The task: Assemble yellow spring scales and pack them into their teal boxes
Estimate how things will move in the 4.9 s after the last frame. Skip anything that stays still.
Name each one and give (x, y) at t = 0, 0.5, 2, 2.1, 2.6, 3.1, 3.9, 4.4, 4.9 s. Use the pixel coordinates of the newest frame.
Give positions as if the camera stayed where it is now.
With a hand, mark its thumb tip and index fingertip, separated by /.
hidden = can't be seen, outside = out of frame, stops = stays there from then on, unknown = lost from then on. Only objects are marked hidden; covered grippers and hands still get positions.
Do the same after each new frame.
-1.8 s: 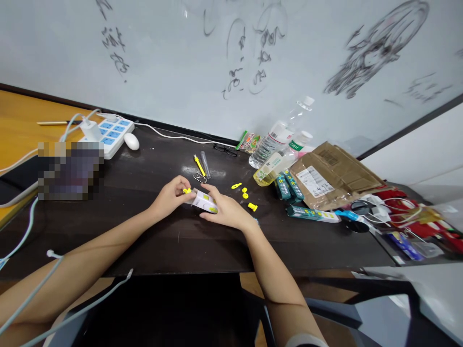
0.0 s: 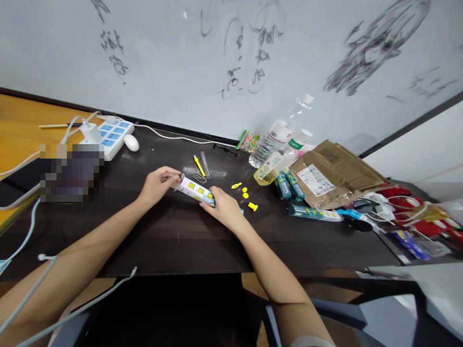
teal and white box: (207, 197) (207, 197) (178, 184) (181, 183) (181, 180) (181, 180) (184, 188) (177, 193) (175, 200)
left hand: (181, 178)/(181, 174) (182, 177)/(183, 177) (154, 164)/(151, 167) (154, 163)/(151, 167) (158, 164)/(153, 167) (157, 164)/(153, 168) (163, 165)/(160, 168) (163, 162)/(151, 151) (164, 168)/(159, 159)
right hand: (203, 204)/(209, 196) (202, 204)/(208, 195) (211, 208)/(199, 185) (212, 208)/(201, 186) (211, 199)/(206, 183) (212, 196)/(209, 179) (210, 212)/(202, 185) (182, 237)/(181, 195) (183, 247)/(178, 198)

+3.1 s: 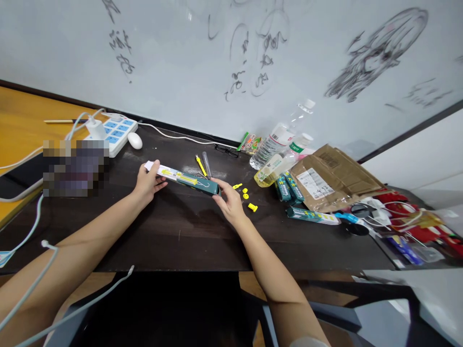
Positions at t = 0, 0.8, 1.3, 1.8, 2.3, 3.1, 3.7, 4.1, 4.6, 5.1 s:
teal and white box: (183, 178) (186, 187) (179, 191) (177, 198) (186, 217) (189, 223) stops
left hand: (160, 161)/(156, 166) (166, 163)/(163, 166) (167, 160)/(154, 149) (168, 166)/(163, 157) (186, 180)/(185, 170) (192, 185)/(190, 170) (192, 185)/(189, 170) (191, 184)/(188, 170) (193, 186)/(192, 173) (191, 184)/(189, 177)
right hand: (213, 195)/(211, 178) (212, 210)/(205, 184) (183, 234)/(183, 193) (184, 244)/(180, 196) (194, 171)/(192, 177) (195, 173)/(195, 179) (197, 176)/(199, 178) (197, 175)/(199, 176) (196, 175)/(193, 175) (195, 175)/(197, 174)

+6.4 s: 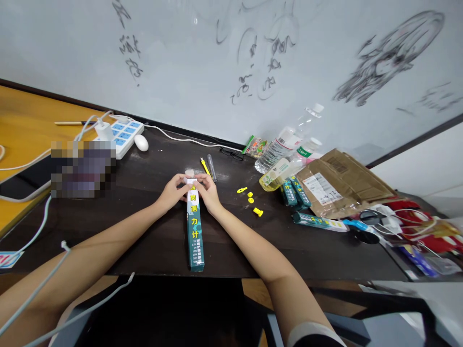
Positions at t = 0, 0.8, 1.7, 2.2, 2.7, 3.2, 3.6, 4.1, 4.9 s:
teal and white box: (195, 223) (196, 221) (194, 222) (192, 222) (193, 222) (193, 223) (192, 224) (193, 219) (182, 180)
left hand: (193, 185)/(190, 180) (192, 183)/(184, 179) (195, 184)/(192, 178) (195, 184)/(193, 180) (195, 185)/(193, 180) (196, 186)/(191, 177) (196, 186)/(195, 175) (194, 183)/(194, 176) (157, 161)/(155, 155)
right hand: (194, 182)/(196, 178) (196, 181)/(197, 179) (196, 180)/(195, 175) (195, 182)/(194, 176) (200, 177)/(196, 175) (198, 178)/(196, 176) (199, 179)/(196, 179) (197, 179)/(195, 178) (210, 182)/(205, 185)

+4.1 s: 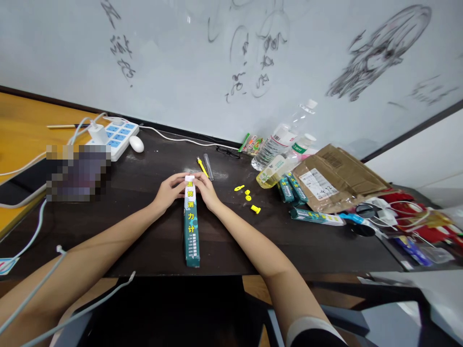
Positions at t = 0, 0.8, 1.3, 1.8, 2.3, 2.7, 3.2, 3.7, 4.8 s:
teal and white box: (191, 219) (178, 180) (180, 177) (180, 175) (175, 173) (179, 175) (180, 176) (189, 193) (202, 170)
left hand: (190, 183)/(190, 175) (153, 162)/(150, 156) (152, 163)/(148, 162) (151, 161)/(146, 161) (146, 157)/(140, 155) (157, 160)/(148, 153) (159, 161)/(150, 155) (177, 171)/(173, 167) (198, 198)/(193, 168)
right hand: (193, 179)/(191, 178) (206, 181)/(202, 185) (212, 193)/(211, 188) (215, 189)/(214, 190) (212, 192)/(212, 196) (212, 192)/(214, 194) (214, 192)/(214, 196) (206, 215)/(207, 208) (207, 196)/(204, 190)

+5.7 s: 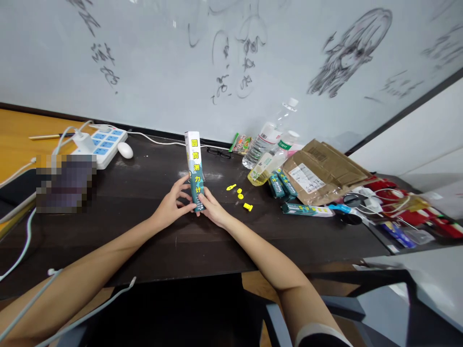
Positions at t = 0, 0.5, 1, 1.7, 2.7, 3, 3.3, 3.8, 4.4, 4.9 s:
teal and white box: (196, 173) (197, 173) (199, 174) (211, 172) (214, 173) (216, 172) (214, 171) (225, 167) (355, 154) (289, 179)
left hand: (195, 206)/(189, 176) (193, 212)/(200, 187) (195, 210)/(195, 189) (199, 205)/(195, 204) (198, 202)/(197, 205) (196, 202)/(196, 201) (193, 202)/(194, 192) (191, 193)/(193, 181) (193, 197)/(195, 190) (194, 199)/(195, 193)
right hand: (199, 195)/(195, 192) (199, 195)/(194, 193) (199, 193)/(196, 194) (201, 191)/(200, 191) (199, 193)/(206, 189) (200, 194)/(205, 186) (197, 197)/(201, 189) (201, 194)/(203, 182) (322, 189)/(329, 187) (294, 181)/(299, 186)

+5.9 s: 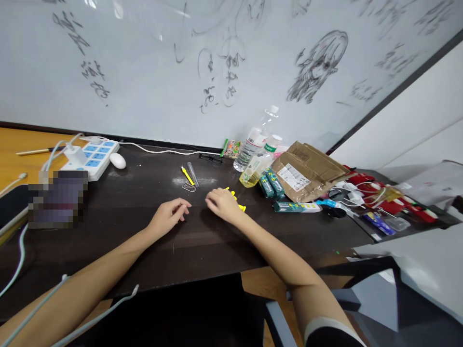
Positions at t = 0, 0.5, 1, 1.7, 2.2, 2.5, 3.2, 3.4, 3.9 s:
yellow plastic scale rod: (187, 175) (187, 175) (182, 173) (189, 202) (187, 200) (187, 202) (185, 201) stops
left hand: (187, 206)/(191, 207) (188, 215)/(193, 216) (184, 209)/(189, 210) (179, 202)/(184, 202) (179, 201)/(180, 203) (182, 206)/(185, 205) (180, 206)/(182, 208) (182, 206)/(182, 209) (185, 206)/(186, 207)
right hand: (207, 198)/(209, 200) (198, 184)/(197, 183) (184, 171)/(184, 172) (185, 203)/(185, 202) (187, 202)/(188, 203) (186, 205)/(187, 205) (185, 209)/(182, 201) (186, 210)/(181, 199) (207, 194)/(205, 192)

